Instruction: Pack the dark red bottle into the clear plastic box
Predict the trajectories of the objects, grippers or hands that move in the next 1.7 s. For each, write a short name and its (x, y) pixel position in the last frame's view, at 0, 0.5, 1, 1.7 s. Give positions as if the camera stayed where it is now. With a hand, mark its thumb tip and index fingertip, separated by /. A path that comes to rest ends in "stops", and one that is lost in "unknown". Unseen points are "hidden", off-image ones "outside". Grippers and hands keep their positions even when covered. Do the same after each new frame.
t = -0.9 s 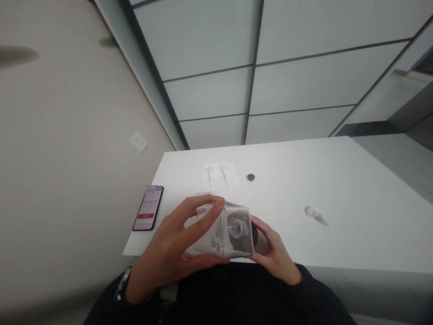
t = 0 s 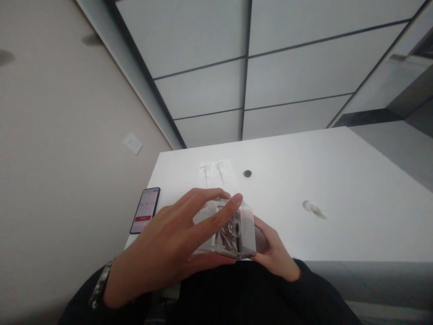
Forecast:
clear plastic box: (226, 231) (230, 230) (232, 229) (241, 229)
left hand: (231, 250)/(240, 201) (240, 252)/(250, 203) (242, 248)/(254, 201) (252, 249)/(261, 201)

